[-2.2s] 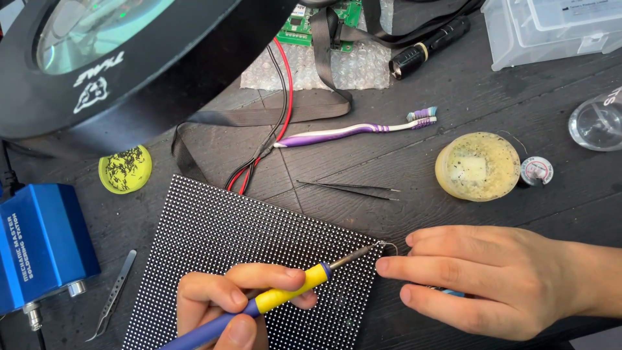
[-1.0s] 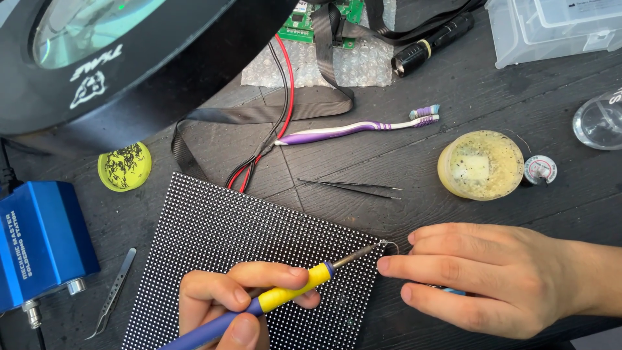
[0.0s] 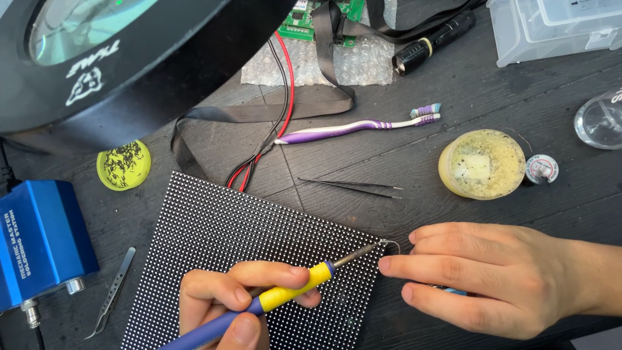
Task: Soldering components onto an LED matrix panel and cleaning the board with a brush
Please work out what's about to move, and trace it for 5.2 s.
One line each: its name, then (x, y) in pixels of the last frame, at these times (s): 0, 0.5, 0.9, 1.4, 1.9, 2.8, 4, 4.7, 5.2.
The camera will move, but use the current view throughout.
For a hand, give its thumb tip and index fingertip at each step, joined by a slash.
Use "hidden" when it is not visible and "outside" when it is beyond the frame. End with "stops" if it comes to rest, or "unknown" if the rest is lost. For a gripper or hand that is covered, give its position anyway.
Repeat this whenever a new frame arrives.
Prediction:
yellow and blue soldering iron: (293, 287) (293, 287) (294, 287) (297, 287) (230, 333) outside outside (305, 317) (316, 320)
blue spool of solder wire: (454, 290) (454, 290) (453, 290) (455, 293) (446, 289) (452, 121) (457, 264) (465, 274) (466, 275)
left hand: (251, 311)/(239, 307) (250, 312)/(240, 306) (251, 310)/(241, 304) (255, 314)/(246, 308) outside/(190, 349) outside outside outside/(249, 343) outside/(257, 346)
right hand: (444, 301)/(415, 293) (446, 301)/(415, 293) (444, 302)/(415, 294) (447, 305)/(417, 297) (431, 311)/(420, 258) (432, 138)/(429, 104) (401, 273)/(410, 265) (408, 267)/(423, 266) (411, 267)/(429, 267)

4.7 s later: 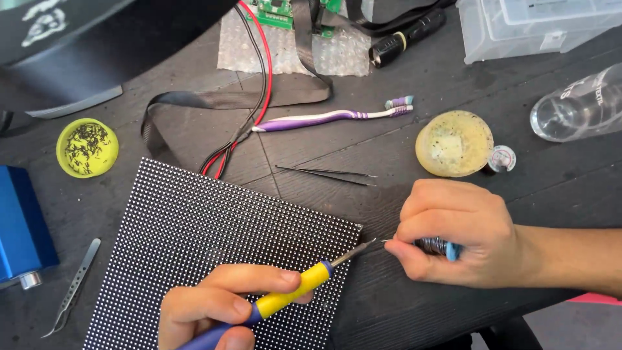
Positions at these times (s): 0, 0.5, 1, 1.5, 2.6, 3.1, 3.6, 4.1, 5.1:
yellow and blue soldering iron: (292, 290) (302, 292) stops
left hand: (234, 332)/(237, 315) (248, 333)/(245, 318) (245, 334)/(242, 318) (247, 335)/(245, 315) (251, 335)/(247, 318) stops

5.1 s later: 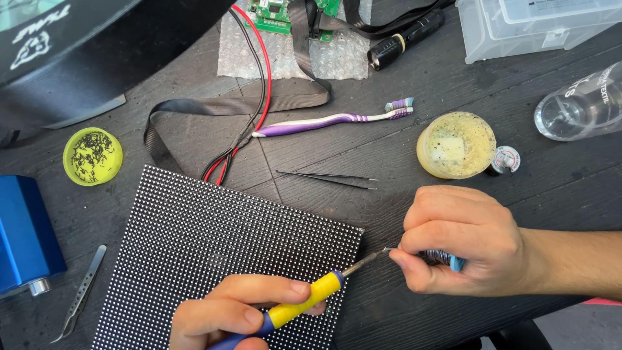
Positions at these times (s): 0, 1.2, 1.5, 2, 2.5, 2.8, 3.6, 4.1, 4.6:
yellow and blue soldering iron: (304, 300) (305, 301) (306, 301) (307, 301) (307, 302) (306, 301) (310, 299) (324, 293) (329, 293)
blue spool of solder wire: (442, 259) (444, 259) (444, 259) (444, 259) (445, 259) (444, 257) (402, 210) (379, 200) (376, 198)
left hand: (251, 344)/(248, 326) (253, 346)/(249, 328) (253, 344)/(250, 327) (255, 346)/(251, 328) (255, 346)/(251, 328) (253, 346)/(249, 328) (291, 337)/(299, 321) (312, 326)/(336, 293) (323, 320)/(342, 294)
right hand: (392, 253)/(406, 251) (394, 253)/(407, 251) (392, 253)/(409, 251) (392, 253)/(409, 251) (393, 252)/(411, 252) (393, 252)/(409, 251) (375, 225)/(376, 219) (361, 238)/(349, 226) (354, 234)/(346, 223)

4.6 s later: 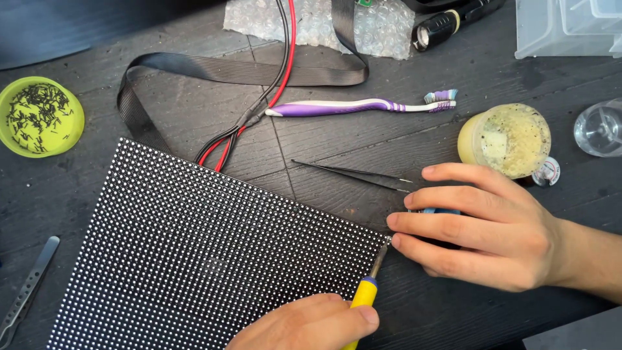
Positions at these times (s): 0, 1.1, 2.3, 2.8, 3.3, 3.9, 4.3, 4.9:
blue spool of solder wire: (440, 214) (441, 235) stops
right hand: (421, 262)/(399, 241) (401, 240)/(399, 242) (402, 239)/(402, 243) (402, 240)/(402, 243) (405, 240)/(404, 244) (402, 241)/(401, 244) (402, 241)/(401, 244) (412, 245)/(402, 245)

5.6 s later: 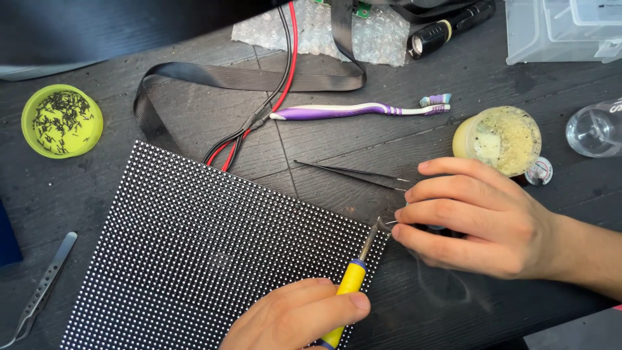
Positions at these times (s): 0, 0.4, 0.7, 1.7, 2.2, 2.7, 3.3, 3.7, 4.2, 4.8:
yellow and blue soldering iron: (343, 302) (337, 303) outside outside hidden outside hidden outside outside outside
blue spool of solder wire: (437, 227) (432, 217) (434, 225) (434, 225) (434, 225) (434, 225) (434, 225) (434, 225) (503, 276) (407, 283)
left hand: (351, 343)/(361, 308) outside/(332, 339) outside outside outside outside outside outside outside/(531, 316) (455, 340)/(442, 308)
right hand: (422, 252)/(400, 232) (415, 257)/(424, 236) outside/(462, 349) outside unknown

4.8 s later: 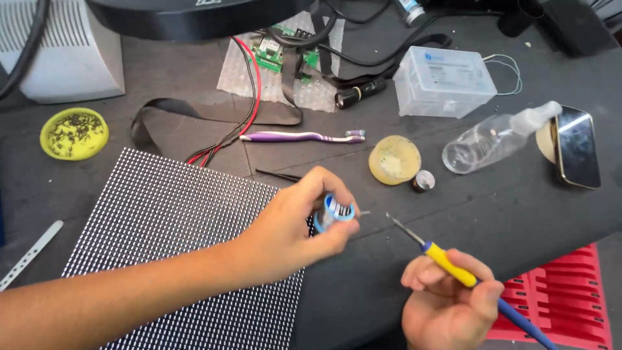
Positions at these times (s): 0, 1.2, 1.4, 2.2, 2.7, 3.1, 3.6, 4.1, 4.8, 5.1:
yellow and blue soldering iron: (452, 266) (429, 263) stops
blue spool of solder wire: (333, 213) (318, 220) stops
left hand: (355, 225)/(346, 207) (328, 234)/(325, 219) (324, 235)/(324, 219) (321, 238)/(319, 223) stops
right hand: (496, 285)/(454, 258) (468, 281)/(429, 252) (467, 282)/(427, 252) stops

